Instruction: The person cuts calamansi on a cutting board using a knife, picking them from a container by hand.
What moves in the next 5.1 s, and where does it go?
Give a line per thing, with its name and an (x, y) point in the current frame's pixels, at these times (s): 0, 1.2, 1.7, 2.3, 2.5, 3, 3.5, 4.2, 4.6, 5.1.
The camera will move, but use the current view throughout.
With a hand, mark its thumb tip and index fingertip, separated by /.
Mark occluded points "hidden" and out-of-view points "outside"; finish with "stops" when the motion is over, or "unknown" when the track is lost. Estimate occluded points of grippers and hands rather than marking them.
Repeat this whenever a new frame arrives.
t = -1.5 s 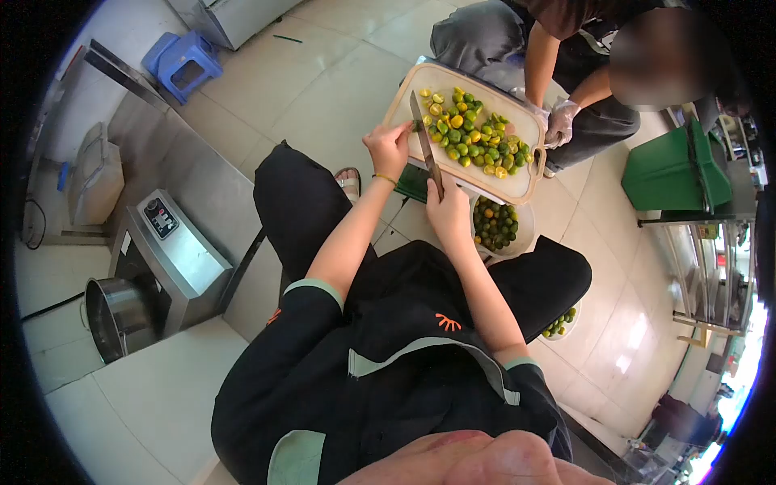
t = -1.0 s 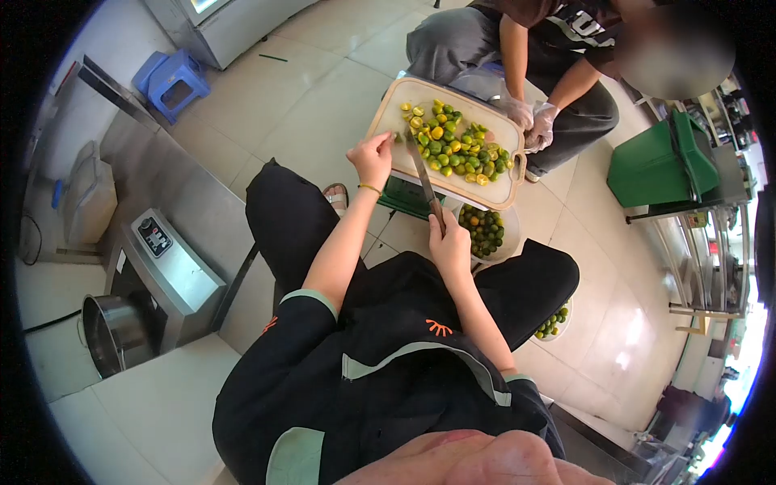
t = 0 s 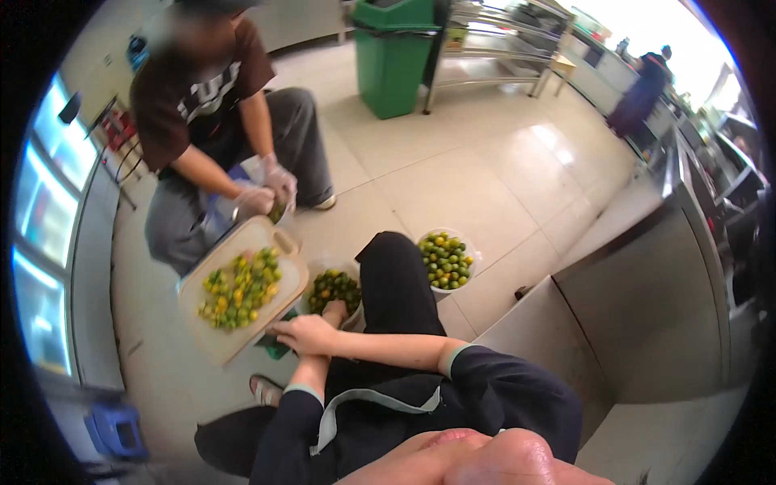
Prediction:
kitchen knife: (264, 333) (237, 346) (232, 349) (226, 350) (224, 350) (222, 349) (223, 348) (250, 320) (245, 350) (239, 341)
small green calamansi: hidden (213, 346) (215, 343) (214, 343) (214, 343) (213, 345) (214, 343) (235, 331) stops
left hand: (343, 312)/(340, 308) (217, 351)/(212, 347) (214, 349)/(214, 347) (214, 349)/(214, 346) (214, 350)/(213, 346) (215, 352)/(213, 346) (217, 352)/(215, 346) (233, 360)/(231, 357) (329, 308)/(329, 306) (318, 286)/(315, 285)
right hand: (280, 341)/(273, 328) (267, 357)/(265, 348) (263, 361)/(261, 351) (255, 362)/(254, 353) (253, 362)/(255, 354) (251, 365)/(261, 359) (253, 361)/(263, 356) (288, 337)/(299, 333) (275, 352)/(281, 344) (273, 346)/(280, 339)

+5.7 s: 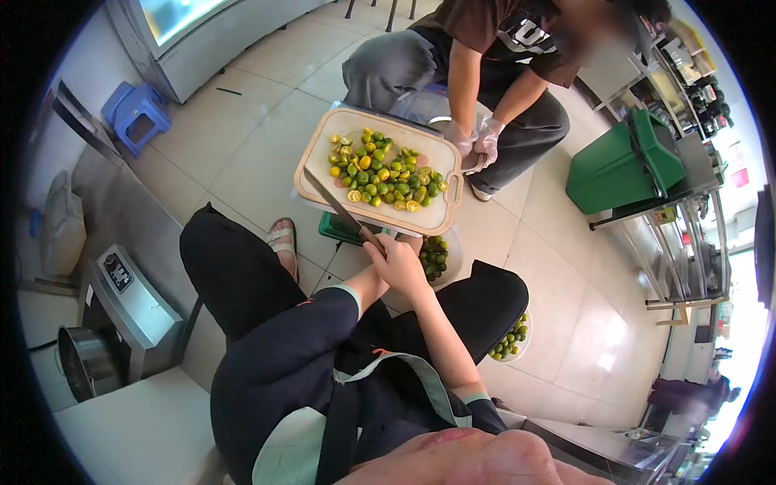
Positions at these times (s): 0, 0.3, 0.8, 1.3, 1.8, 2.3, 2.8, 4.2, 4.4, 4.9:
kitchen knife: (341, 210) (364, 207) (349, 199) (335, 197) (335, 197) (330, 192) (327, 191) (346, 194) (340, 196) (346, 205)
left hand: (410, 271)/(413, 269) (405, 256)/(409, 246) (314, 184)/(312, 172) (313, 184)/(311, 173) (314, 184)/(313, 178) (312, 185)/(315, 180) (312, 186)/(316, 179) (398, 247)/(394, 245) (409, 266)/(407, 262) (414, 271)/(412, 265)
right hand: (367, 247)/(376, 243) (395, 257)/(398, 252) (364, 241)/(369, 246) (350, 237)/(359, 243) (351, 238)/(360, 245) (338, 232)/(349, 240) (332, 229)/(344, 234) (361, 227)/(374, 226) (362, 235)/(372, 234) (366, 246)/(378, 251)

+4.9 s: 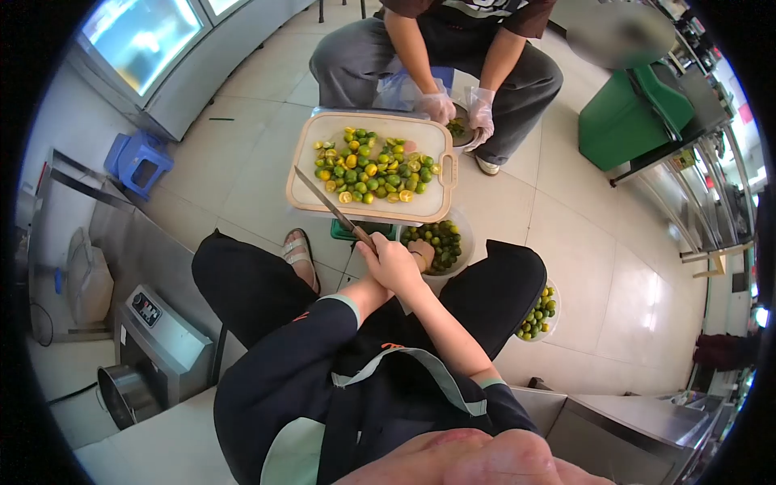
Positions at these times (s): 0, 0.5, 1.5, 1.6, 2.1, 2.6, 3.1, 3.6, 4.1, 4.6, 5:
kitchen knife: (333, 209) (337, 206) (323, 205) (325, 205) (324, 207) (320, 205) (318, 201) (315, 201) (312, 198) (325, 202) (322, 204)
left hand: (428, 260)/(425, 254) (426, 265)/(424, 261) (299, 198)/(300, 192) (298, 198)/(299, 194) (300, 197)/(299, 192) (300, 198)/(302, 194) (302, 197)/(303, 192) (303, 197)/(304, 190) (306, 199)/(306, 193) (294, 192)/(297, 191) (375, 237)/(373, 238)
right hand: (360, 246)/(375, 249) (361, 237)/(375, 241) (346, 241)/(356, 249) (346, 241)/(356, 248) (344, 243)/(355, 251) (337, 240)/(349, 249) (334, 239)/(348, 247) (325, 236)/(341, 243) (324, 231)/(339, 237) (342, 244)/(358, 248) (343, 238)/(360, 237)

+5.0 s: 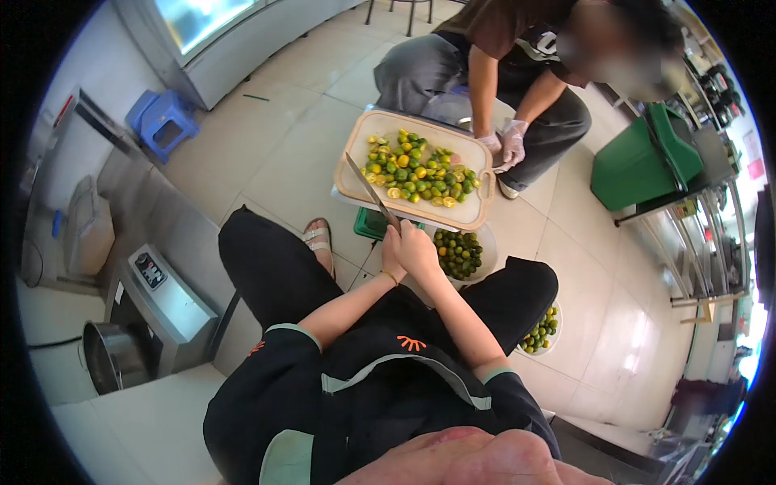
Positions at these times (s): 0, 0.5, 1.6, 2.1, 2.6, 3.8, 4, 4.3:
kitchen knife: (373, 194) (397, 220) (388, 187) (382, 182) (370, 192) (359, 185) (359, 186) (363, 198)
left hand: (408, 236)/(405, 238) (463, 255)/(464, 251) (438, 265)/(441, 257) (353, 186)/(350, 178) stops
right hand: (388, 230)/(403, 232) (398, 235)/(413, 237) (405, 219)/(412, 223) (396, 218)/(400, 227) (387, 226)/(394, 236) (371, 222)/(381, 232) (368, 221)/(378, 228) (375, 233)/(386, 241)

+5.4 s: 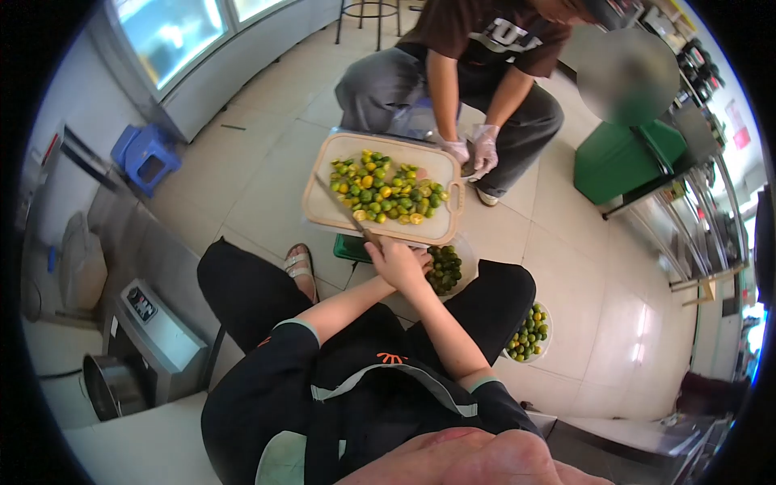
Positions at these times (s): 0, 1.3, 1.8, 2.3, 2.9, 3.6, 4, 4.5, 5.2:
kitchen knife: (347, 212) (372, 214) (344, 220) (348, 219) (343, 217) (338, 210) (335, 207) (335, 214) (339, 220)
left hand: (428, 270)/(427, 262) (374, 266)/(371, 258) (324, 217)/(318, 205) (325, 216)/(321, 204) (322, 209)/(323, 205) (322, 214)/(326, 204) (322, 214)/(325, 204) (321, 213)/(322, 204) (382, 272)/(375, 267)
right hand: (366, 246)/(382, 250) (387, 253)/(397, 256) (365, 255)/(373, 262) (366, 254)/(373, 262) (363, 252)/(370, 260) (355, 245)/(367, 254) (352, 238)/(366, 243) (352, 245)/(366, 250) (361, 251)/(376, 256)

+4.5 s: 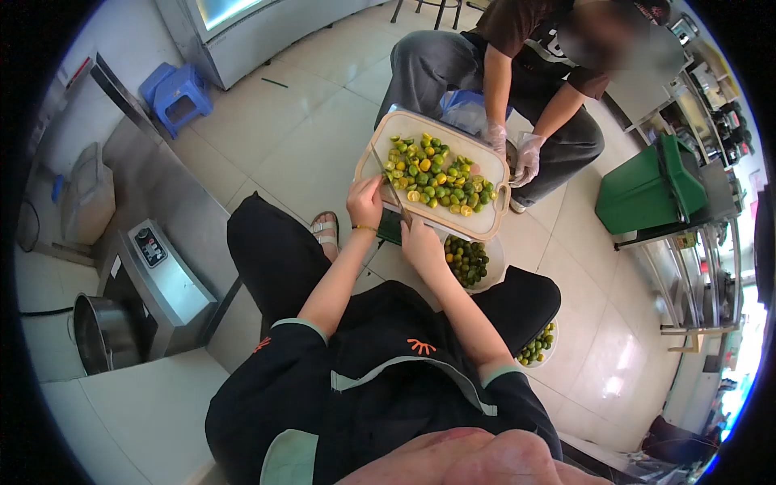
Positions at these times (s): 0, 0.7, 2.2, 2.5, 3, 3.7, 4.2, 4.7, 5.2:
kitchen knife: (392, 189) (396, 197) (413, 189) (419, 185) (417, 187) (416, 193) (408, 193) (400, 191) (398, 189)
small green calamansi: hidden hidden hidden hidden (406, 237) (380, 178) stops
left hand: (375, 185)/(379, 177) (418, 255)/(411, 249) (457, 281)/(458, 274) (461, 281)/(462, 273) (409, 244)/(407, 232) (378, 184)/(375, 172) (382, 184)/(381, 179) (375, 185)/(376, 181) (373, 181)/(377, 179)
right hand: (403, 224)/(415, 231) (412, 231)/(423, 239) (428, 220)/(437, 227) (433, 213)/(440, 219) (433, 216)/(441, 223) (427, 225)/(431, 232) (419, 228)/(424, 232) (412, 229)/(417, 241) (410, 227)/(415, 238)

